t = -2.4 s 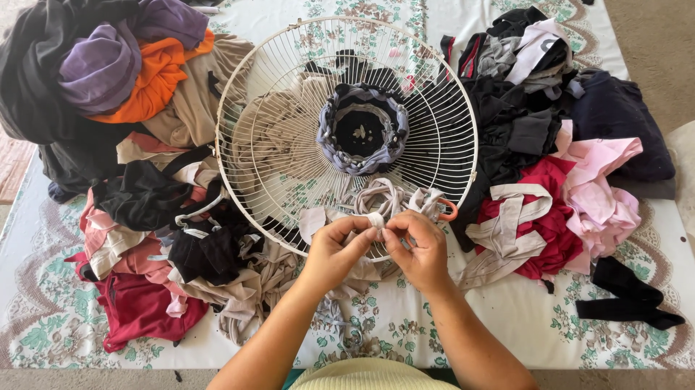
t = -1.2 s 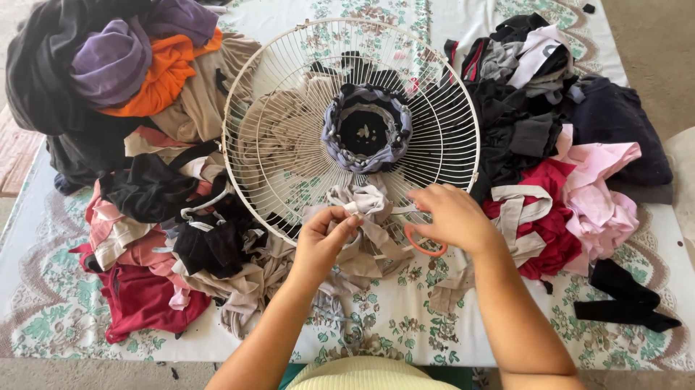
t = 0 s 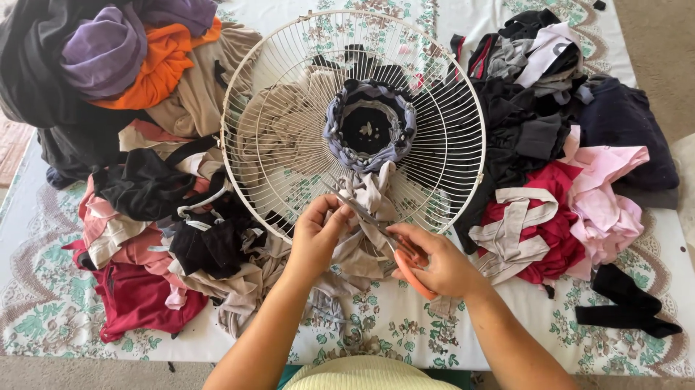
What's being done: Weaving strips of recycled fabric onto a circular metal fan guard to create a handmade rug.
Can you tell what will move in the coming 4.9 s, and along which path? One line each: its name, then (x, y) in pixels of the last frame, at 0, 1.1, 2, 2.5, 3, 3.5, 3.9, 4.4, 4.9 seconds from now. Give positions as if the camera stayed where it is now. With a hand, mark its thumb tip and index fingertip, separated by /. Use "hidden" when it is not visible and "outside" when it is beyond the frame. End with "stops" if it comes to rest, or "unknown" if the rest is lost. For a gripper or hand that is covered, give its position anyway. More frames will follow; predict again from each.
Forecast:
orange-handled scissors: (386, 235) (384, 244) (397, 172) stops
long pale beige fabric strip: (356, 208) (358, 205) (374, 217) (376, 220) (379, 227) (388, 220) (376, 210) (391, 219) (396, 227)
left hand: (347, 205)/(349, 208) (349, 210)/(347, 216) (373, 228)/(371, 231) (377, 233)/(374, 234) (350, 239)/(356, 207) (387, 228)/(392, 223) (328, 198)/(328, 196) (379, 232)/(380, 225) (392, 234)/(397, 229)
right hand: (390, 280)/(386, 232) (379, 276)/(376, 236) (396, 231)/(391, 214) (383, 238)/(383, 223) (407, 226)/(408, 227) (390, 217)/(389, 215) (429, 194)/(427, 191) (418, 207)/(416, 205) (400, 224)/(398, 222)

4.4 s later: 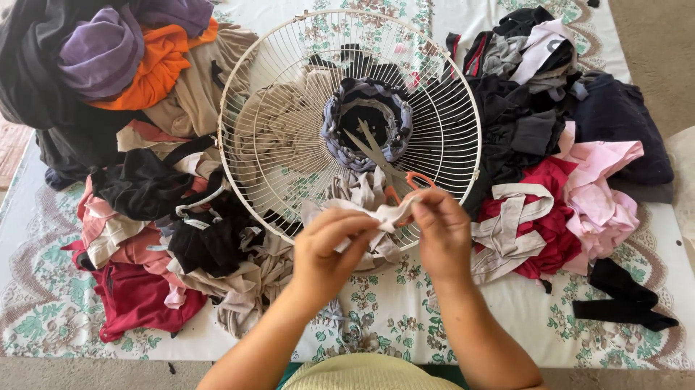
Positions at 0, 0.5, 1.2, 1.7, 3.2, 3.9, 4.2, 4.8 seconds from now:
long pale beige fabric strip: (388, 216) (393, 223) (385, 227) (380, 230) (385, 238) (383, 229) (376, 234) (379, 244)
left hand: (375, 228)/(377, 222) (388, 230)/(393, 225) (386, 230)/(382, 217) (384, 236)/(376, 233) (382, 252)/(379, 242) (380, 237)/(385, 233) (381, 242)/(377, 227) (378, 247)/(372, 246)
right hand: (414, 204)/(412, 202) (397, 221)/(394, 219) (393, 226)/(390, 226) (387, 232)/(384, 230) (390, 245)/(392, 242) (388, 232)/(386, 235) (385, 237)/(383, 239) (380, 249)/(382, 248)

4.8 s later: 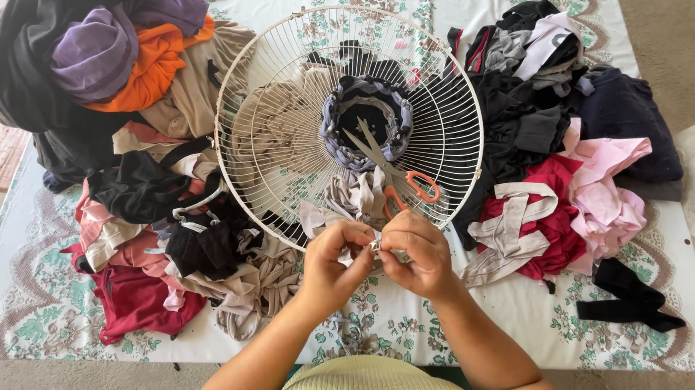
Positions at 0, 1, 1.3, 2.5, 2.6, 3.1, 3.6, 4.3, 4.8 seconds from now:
long pale beige fabric strip: (376, 244) (383, 242) (379, 243) (393, 179) (398, 182) (378, 193) (390, 186) (395, 186) (387, 172)
left hand: (375, 246)/(369, 246) (366, 247)/(370, 254) (368, 250)/(372, 251) (329, 198)/(335, 195) (281, 184)/(276, 177) (262, 179)/(259, 174) (280, 216)/(292, 216) (307, 212)/(315, 191) (297, 238)/(301, 202)
right hand: (376, 249)/(378, 248) (416, 229)/(407, 233) (382, 247)/(377, 239) (484, 132)/(480, 139) (538, 130)/(539, 131) (444, 163)/(467, 135) (524, 139)/(525, 157) (540, 133)/(536, 162) (479, 152)/(485, 160)

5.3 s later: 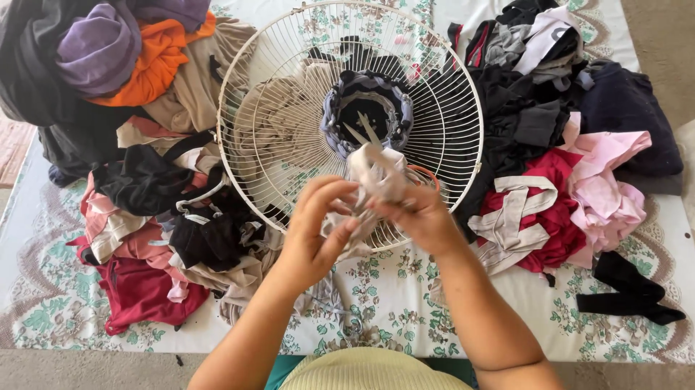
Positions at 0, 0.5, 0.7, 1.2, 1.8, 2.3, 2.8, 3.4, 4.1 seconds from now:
long pale beige fabric strip: (376, 182) (402, 188) (390, 185) (365, 200) (369, 216) (391, 169) (401, 212) (411, 199) (423, 209)
left hand: (359, 213)/(358, 180) (253, 179)/(252, 165) (233, 199)/(258, 203) (310, 205)/(322, 182) (356, 230)/(368, 193) (270, 223)/(281, 207) (364, 262)/(376, 254) (396, 226)/(399, 203) (416, 218)/(416, 216)
right hand: (378, 212)/(376, 214) (600, 137)/(578, 134) (561, 133)/(545, 130) (411, 180)/(397, 179) (378, 222)/(373, 214) (536, 152)/(548, 137) (469, 207)/(449, 168) (470, 181)/(453, 150) (439, 209)/(424, 186)

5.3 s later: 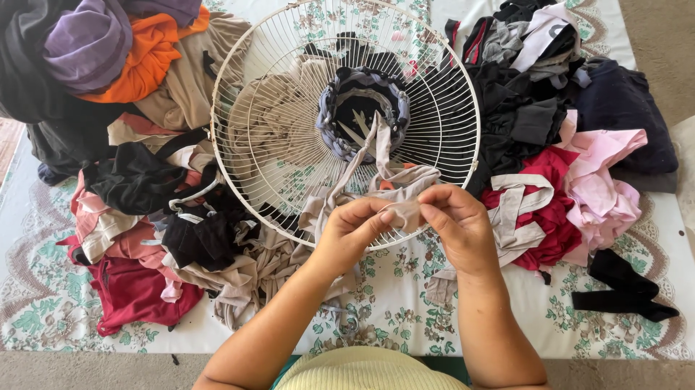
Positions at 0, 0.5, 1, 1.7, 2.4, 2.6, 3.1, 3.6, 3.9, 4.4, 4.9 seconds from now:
long pale beige fabric strip: (403, 213) (339, 207) (396, 220) (432, 187) (471, 185) (435, 162) (385, 182) (360, 175) (363, 190) (389, 210) (402, 226)
left hand: (392, 214)/(399, 215) (292, 211)/(308, 214) (383, 208)/(392, 176) (364, 151)/(376, 153) (437, 182)/(439, 176) (384, 169)/(384, 161) (351, 201)/(357, 189) (271, 197)/(284, 191) (262, 202)/(273, 199) (364, 211)/(359, 209) (398, 235)/(400, 226)
right hand: (425, 207)/(423, 200) (433, 194)/(430, 184) (421, 210)/(410, 207) (598, 151)/(573, 142) (591, 144)/(570, 153) (556, 140)/(542, 143) (440, 185)/(425, 154) (456, 161)/(446, 146) (461, 159)/(448, 146) (428, 205)/(417, 187) (419, 240)/(408, 215)

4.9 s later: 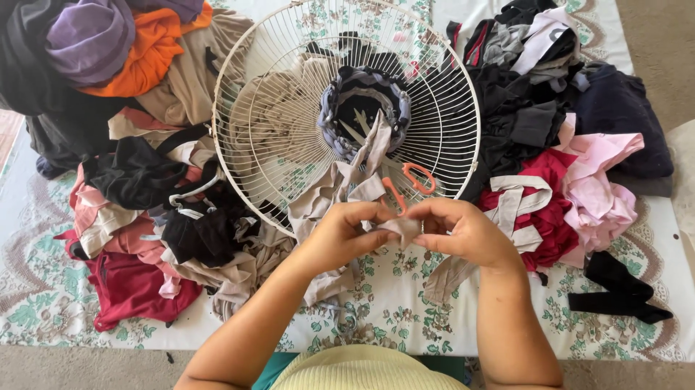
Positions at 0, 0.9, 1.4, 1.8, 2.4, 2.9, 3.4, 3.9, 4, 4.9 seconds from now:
long pale beige fabric strip: (401, 227) (397, 218) (398, 216) (398, 218) (393, 215) (396, 214) (398, 218) (396, 219) (394, 221) (387, 225)
left hand: (396, 237)/(398, 228) (392, 227)/(389, 218) (391, 211)/(390, 209) (392, 217)/(389, 215) (387, 211)/(395, 210) (391, 219)/(395, 215) (391, 225)/(389, 222) (389, 228)/(388, 224) (388, 228)/(385, 225) (383, 233)/(377, 228)
right hand: (418, 242)/(406, 217) (402, 222)/(409, 212) (395, 218)/(405, 207) (398, 218)/(410, 215) (398, 221)/(402, 214) (403, 218)/(396, 198) (400, 222)/(400, 215) (395, 221)/(395, 214) (389, 226)/(391, 219) (388, 230)/(392, 222)

